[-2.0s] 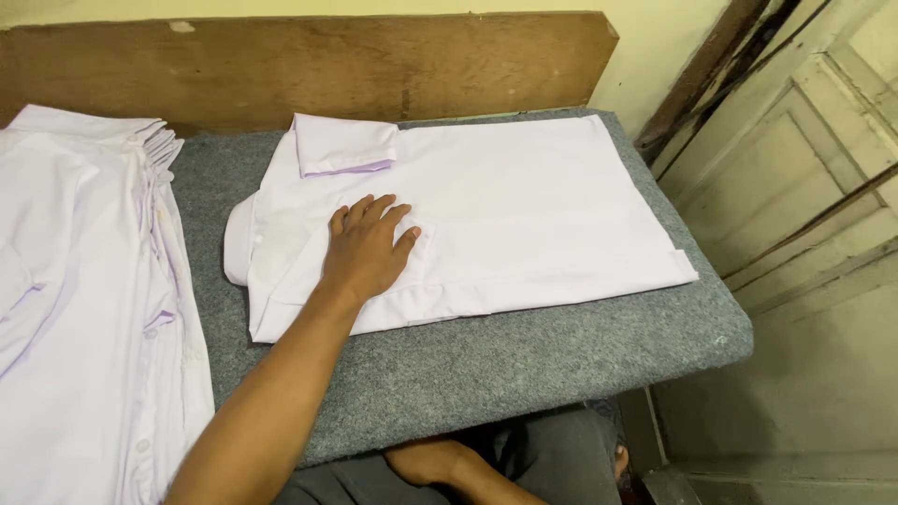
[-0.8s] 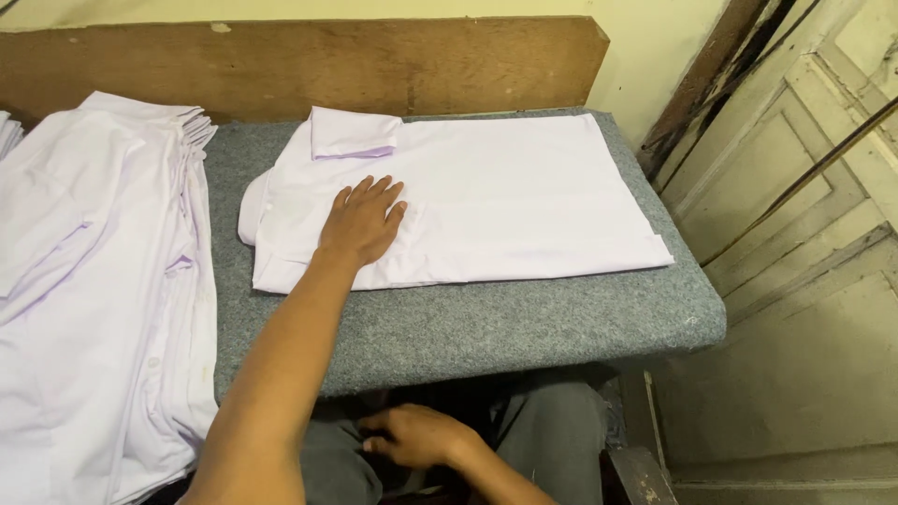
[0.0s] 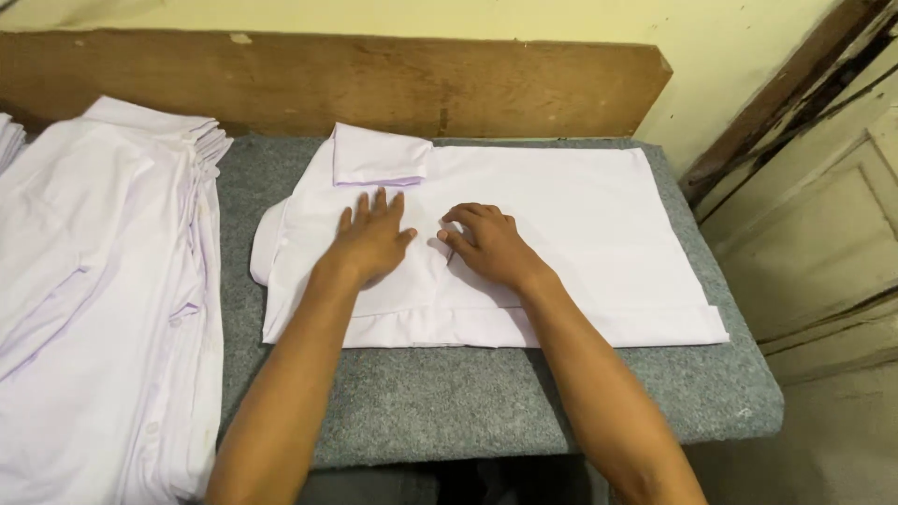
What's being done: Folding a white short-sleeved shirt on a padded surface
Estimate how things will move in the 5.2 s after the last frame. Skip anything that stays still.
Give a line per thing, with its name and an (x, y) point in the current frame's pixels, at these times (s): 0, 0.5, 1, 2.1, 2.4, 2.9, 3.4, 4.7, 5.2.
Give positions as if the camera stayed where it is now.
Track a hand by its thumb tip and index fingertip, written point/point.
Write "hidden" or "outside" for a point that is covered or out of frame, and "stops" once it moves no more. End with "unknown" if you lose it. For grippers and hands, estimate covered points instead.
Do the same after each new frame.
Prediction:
white short-sleeved shirt: (484, 245) (485, 239) (481, 237) (480, 237) (474, 236) stops
left hand: (409, 226)/(397, 193) (363, 217)/(360, 205) (368, 212)/(371, 196) (425, 234)/(417, 197) (426, 236)/(413, 180) (438, 243)/(410, 191) (430, 241)/(399, 192) (433, 244)/(402, 198) (501, 286)/(511, 251)
right hand: (444, 232)/(443, 221) (447, 246)/(449, 236) (448, 248)/(443, 226) (434, 261)/(433, 254) (426, 282)/(443, 284) (442, 306)/(456, 311) (455, 319)/(474, 314) (665, 279)/(693, 296) (671, 266)/(674, 256)

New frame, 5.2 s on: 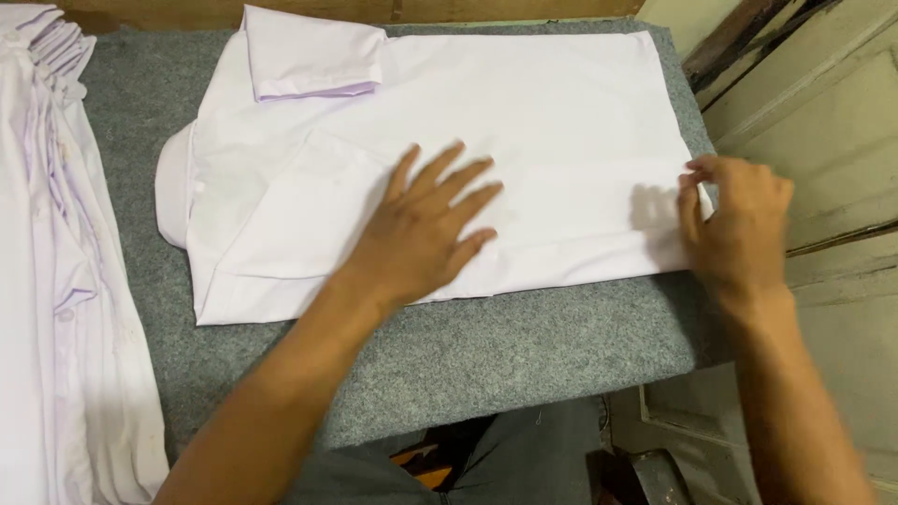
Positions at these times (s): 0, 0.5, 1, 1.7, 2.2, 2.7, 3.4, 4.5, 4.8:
white short-sleeved shirt: (442, 166) (452, 170) (452, 170) (452, 170) (452, 170) (452, 170) (477, 175) (471, 170) (470, 169)
left hand: (485, 232)/(494, 186) (490, 267)/(500, 229) (452, 212)/(454, 184) (316, 173)/(317, 142) (307, 160)/(310, 118) (262, 143)/(251, 94) (218, 309)/(209, 306) (213, 299)/(165, 288) (206, 309)/(153, 291)
right hand: (681, 189)/(684, 175) (644, 240)/(663, 200) (658, 231)/(678, 199) (351, 242)/(351, 205) (353, 262)/(350, 206) (396, 210)/(386, 177) (388, 237)/(384, 196) stops

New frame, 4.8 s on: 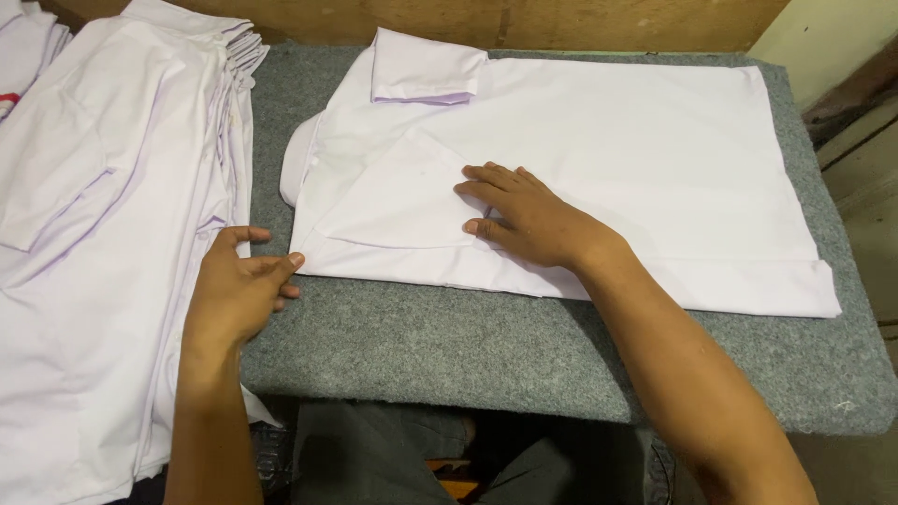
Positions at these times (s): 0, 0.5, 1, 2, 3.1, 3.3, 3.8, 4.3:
white short-sleeved shirt: (540, 175) (528, 178) (528, 178) (528, 178) (528, 178) (528, 178) (528, 178) (509, 179)
left hand: (297, 260)/(263, 239) (453, 159)/(435, 130) (456, 165)/(434, 136) (455, 163)/(432, 127) (456, 165)/(437, 123) (449, 159)/(426, 105) (377, 128)/(371, 95) (347, 95)/(393, 66)
right hand: (460, 226)/(460, 190) (474, 214)/(467, 190) (471, 212)/(464, 188) (472, 215)/(466, 192) (473, 216)/(467, 192) (474, 213)/(469, 191) (508, 178)/(496, 169) (786, 85)/(766, 82)

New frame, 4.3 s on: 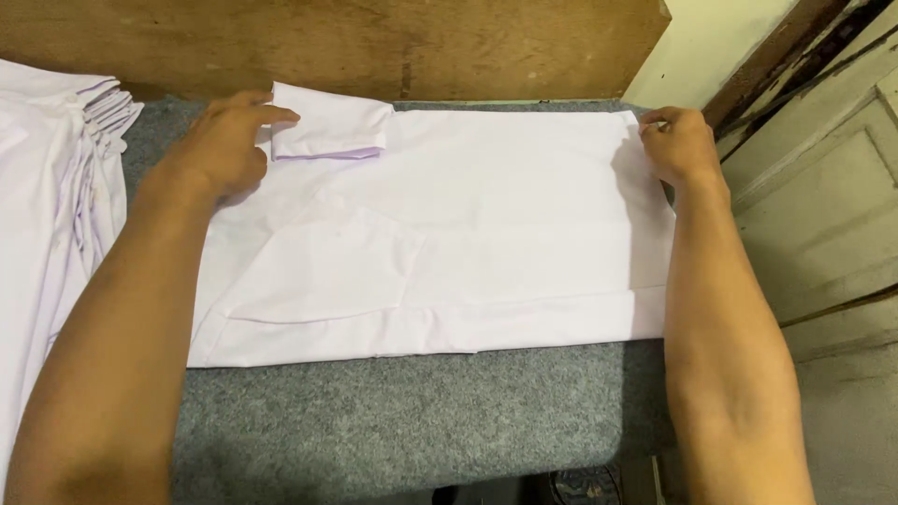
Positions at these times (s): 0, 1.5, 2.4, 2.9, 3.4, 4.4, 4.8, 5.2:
white short-sleeved shirt: (428, 227) (434, 225) (440, 248) stops
left hand: (240, 155)/(291, 121) (257, 76)/(269, 67) (270, 237)/(286, 178) (285, 198)/(281, 154) (285, 244)/(250, 175) (254, 166)/(224, 111) (245, 158)/(231, 127) (259, 176)/(241, 117)
right hand: (654, 129)/(638, 126) (639, 107)/(639, 103) (664, 143)/(666, 130) (648, 154)/(656, 139) (658, 169)/(640, 150) (673, 165)/(646, 159) (656, 157)/(649, 151) (669, 157)/(649, 152)

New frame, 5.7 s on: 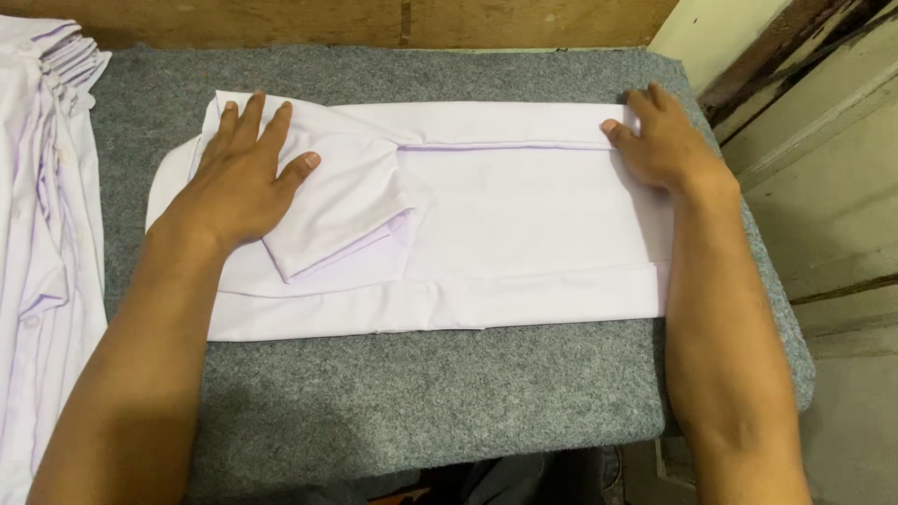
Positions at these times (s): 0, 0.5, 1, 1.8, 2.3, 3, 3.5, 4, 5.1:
left hand: (310, 153)/(283, 104) (346, 152)/(313, 89) (367, 176)/(310, 108) (178, 106)/(182, 70) (208, 119)/(210, 93) (221, 104)/(233, 92) (214, 105)/(230, 91) (229, 86)/(228, 97) (232, 126)/(198, 111)
right hand: (613, 118)/(629, 91) (525, 125)/(553, 72) (591, 121)/(606, 93) (624, 111)/(653, 93) (622, 111)/(653, 94) (621, 111)/(651, 93) (624, 112)/(652, 94) (624, 112)/(651, 94) (662, 112)/(669, 114)

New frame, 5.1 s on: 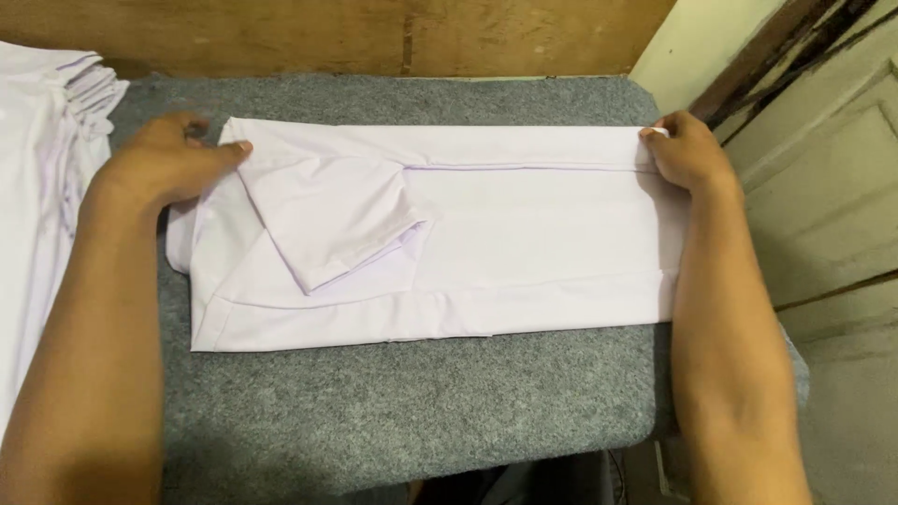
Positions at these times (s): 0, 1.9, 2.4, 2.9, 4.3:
white short-sleeved shirt: (442, 231) (496, 268) (460, 306) (455, 319) (445, 302)
left hand: (246, 149)/(213, 136) outside unknown
right hand: (646, 134)/(652, 137) (773, 281)/(765, 274) outside outside (629, 403)/(625, 375)

